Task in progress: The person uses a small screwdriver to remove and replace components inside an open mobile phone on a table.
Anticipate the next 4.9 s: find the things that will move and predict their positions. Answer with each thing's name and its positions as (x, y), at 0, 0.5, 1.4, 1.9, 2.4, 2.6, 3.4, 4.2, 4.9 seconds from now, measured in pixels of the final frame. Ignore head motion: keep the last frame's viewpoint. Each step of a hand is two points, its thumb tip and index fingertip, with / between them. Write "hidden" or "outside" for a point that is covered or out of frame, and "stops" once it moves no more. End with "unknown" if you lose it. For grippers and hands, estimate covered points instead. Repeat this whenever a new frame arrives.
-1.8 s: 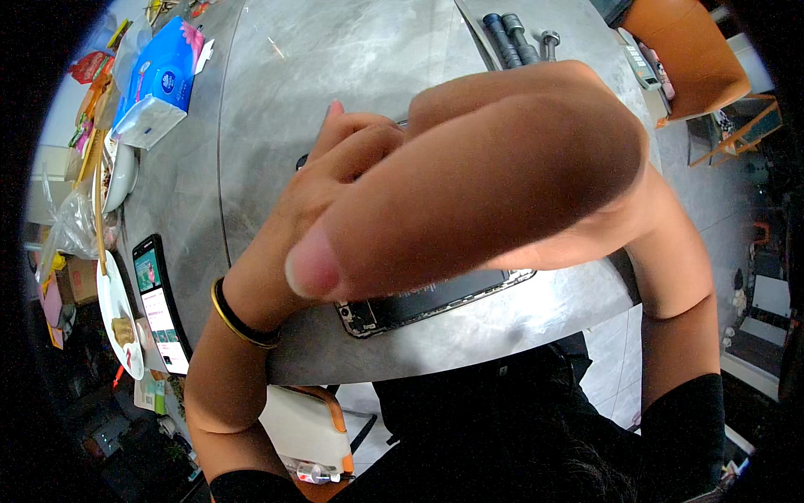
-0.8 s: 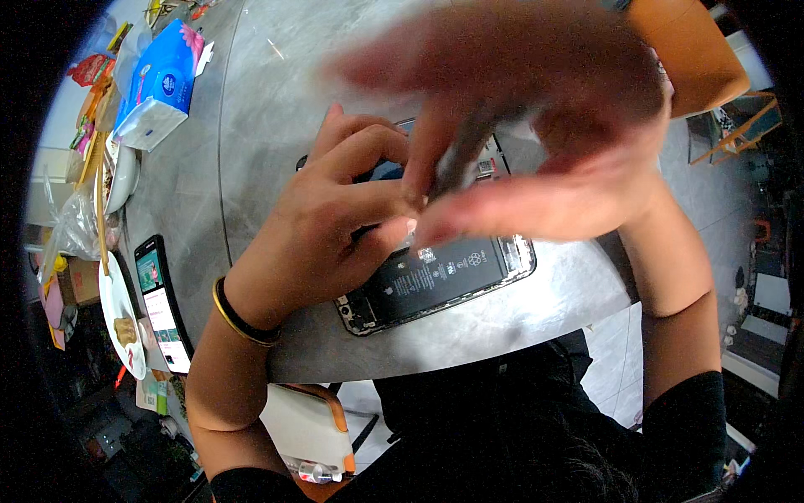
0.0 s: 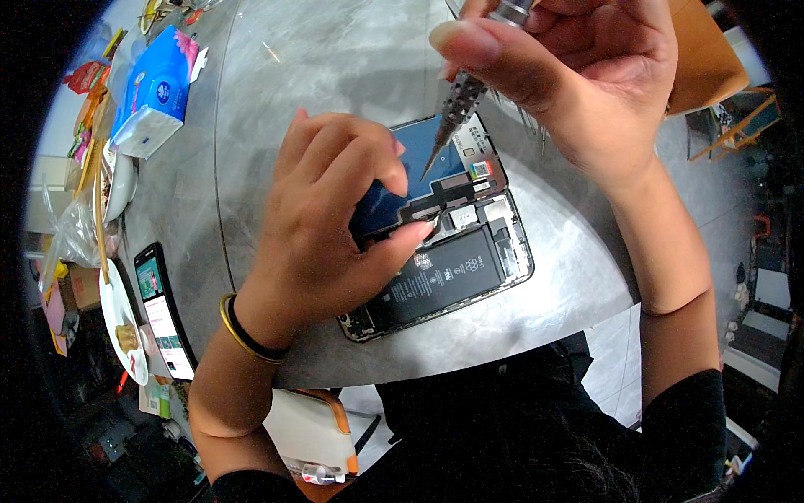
silver precision screwdriver with dimpled grip: (467, 91) (504, 82) (503, 190) (500, 226) (473, 166) (472, 155) (468, 84) (430, 131) (391, 160)
open phone body with black battery: (436, 275) (436, 275) (414, 284) (413, 259) (421, 237) (424, 227) (418, 169) (380, 181) (380, 181)
phone screen panel with blue backing: (408, 174) (403, 172) (393, 178) (371, 168) (360, 165) (358, 164) (329, 169) (317, 150) (317, 150)
left hand: (408, 225)/(386, 190) (376, 171)/(347, 143) (348, 147)/(329, 138) (335, 144)/(319, 141) (335, 138)/(316, 136) (330, 137)/(310, 134) (320, 139)/(284, 156) (358, 193)/(357, 154) (378, 205)/(370, 151)
right hand: (476, 58)/outside outside (498, 295)/(431, 232) (502, 239)/(436, 198) (497, 208)/(430, 167) (496, 192)/(426, 158) (474, 114)/(411, 82) (414, 127)/(363, 46) (405, 213)/(360, 145)

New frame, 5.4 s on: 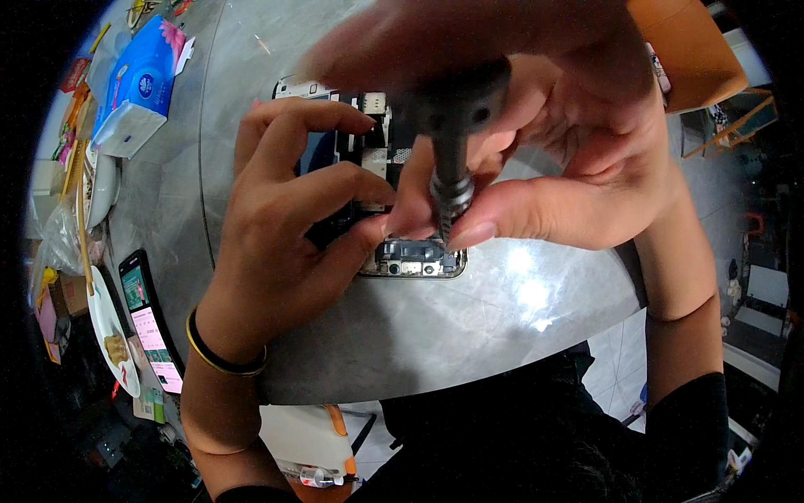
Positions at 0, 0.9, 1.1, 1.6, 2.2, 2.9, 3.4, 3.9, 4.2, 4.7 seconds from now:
silver precision screwdriver with dimpled grip: (451, 176) (448, 206) (464, 222) (509, 269) (494, 293) (485, 261) hidden hidden hidden hidden
left hand: (379, 212)/(366, 183) (369, 220)/(368, 203) (371, 222)/(371, 205) (373, 219)/(370, 207) (369, 215)/(366, 200) (369, 213)/(370, 199) (370, 221)/(363, 207) (373, 218)/(360, 197) (371, 219)/(358, 194) (377, 217)/(362, 187)
right hand: (490, 211)/(362, 34) (513, 245)/(426, 156) (523, 256)/(438, 172) (520, 305)/(447, 238) (527, 331)/(454, 277) (522, 314)/(441, 246) (511, 283)/(438, 167) (493, 270)/(425, 135) (496, 276)/(429, 141) (525, 294)/(472, 171)

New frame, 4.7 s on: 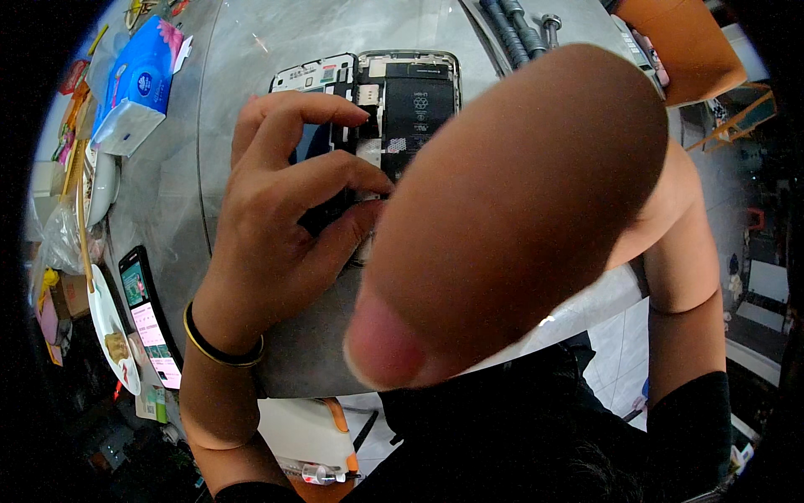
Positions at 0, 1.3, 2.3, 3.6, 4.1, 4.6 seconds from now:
left hand: (368, 209)/(352, 180) (375, 210)/(362, 169) (381, 221)/(358, 174) (368, 213)/(357, 185) stops
right hand: (515, 279)/(456, 159) (461, 269)/(374, 123) (443, 269)/(339, 122) (495, 277)/(403, 180) (461, 272)/(395, 159) (459, 274)/(389, 182)

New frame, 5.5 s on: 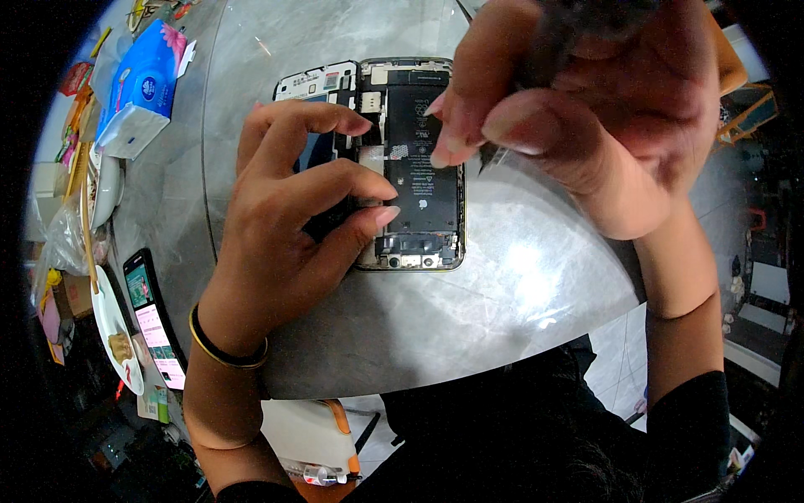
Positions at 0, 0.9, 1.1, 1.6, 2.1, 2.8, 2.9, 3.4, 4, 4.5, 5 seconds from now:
silver precision screwdriver with dimpled grip: (543, 63) (590, 106) (627, 89) (676, 121) (693, 130) (682, 124) (683, 124) (681, 127) (688, 129) stops
left hand: (372, 212)/(368, 191) (367, 212)/(372, 161) (368, 212)/(367, 191) (372, 217)/(367, 196) (375, 220)/(366, 195) (381, 223)/(367, 202) stops
right hand: (566, 176)/(533, 48) (706, 152)/(689, 54) (730, 134)/(710, 47) (760, 162)/(750, 88) (760, 186)/(757, 118) (752, 186)/(750, 126) (754, 188)/(752, 131) (750, 192)/(750, 136) (751, 197)/(752, 145) (752, 194)/(755, 146) (753, 196)/(757, 150)

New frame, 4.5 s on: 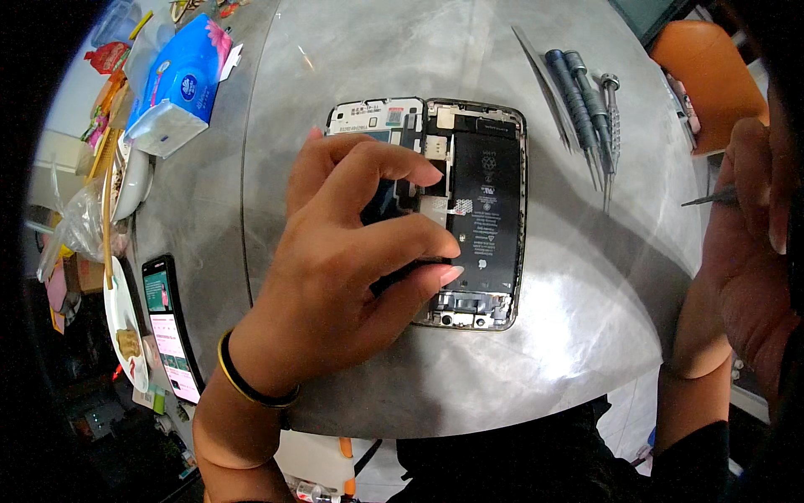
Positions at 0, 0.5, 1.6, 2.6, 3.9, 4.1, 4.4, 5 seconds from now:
silver precision screwdriver with dimpled grip: (724, 196) (727, 195) (627, 114) (573, 135) (470, 254) (471, 252) (473, 252) (572, 172)
left hand: (436, 277)/(426, 255) (432, 276)/(428, 255) (407, 219)/(422, 193) (351, 153)/(344, 160) (308, 123)/(309, 104) stops
right hand: (775, 260)/(782, 213) (776, 262)/(783, 217) (658, 130)/(620, 35) (503, 188)/(471, 124) (444, 301)/(415, 254) (445, 301)/(416, 254) (447, 306)/(419, 258) (546, 204)/(494, 183)

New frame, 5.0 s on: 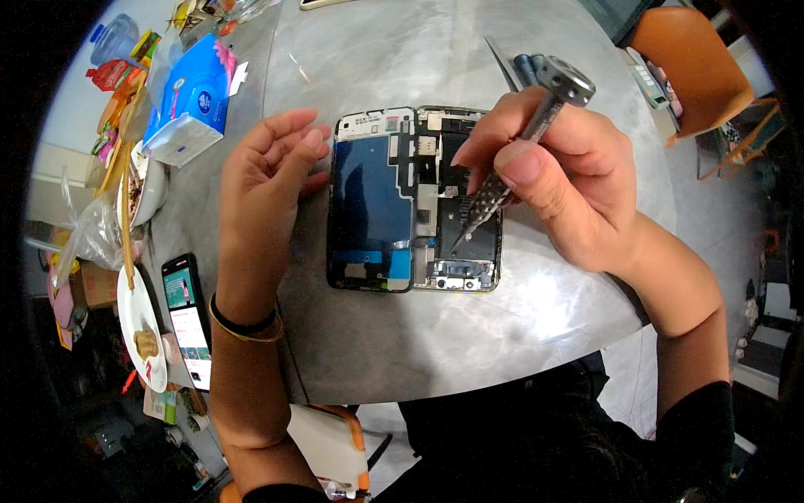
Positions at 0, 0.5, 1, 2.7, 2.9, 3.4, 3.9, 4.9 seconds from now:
silver precision screwdriver with dimpled grip: (518, 153) (504, 179) (480, 231) (502, 96) (494, 116) (556, 94) (590, 79) (590, 83)
open phone body with black battery: (457, 201) (457, 201) (457, 201) (461, 213) (459, 232) (496, 258) stops
phone screen panel with blue backing: (372, 200) (372, 200) (372, 200) (375, 210) (372, 230) (406, 258) (406, 258) (413, 290)
left hand: (312, 131)/(312, 117) (315, 130)/(314, 117) (317, 130)/(314, 118) (297, 128)/(300, 122) (301, 135)/(305, 128) (335, 158)/(340, 169) (253, 119)/(264, 130) (385, 237)/(357, 210)
right hand: (495, 175)/(465, 168) (475, 214)/(491, 201) (459, 287)/(447, 247) (493, 76)/(487, 120) (481, 90)/(498, 148) (545, 24)/(515, 84) (605, 14)/(566, 54) (610, 17)/(568, 57)

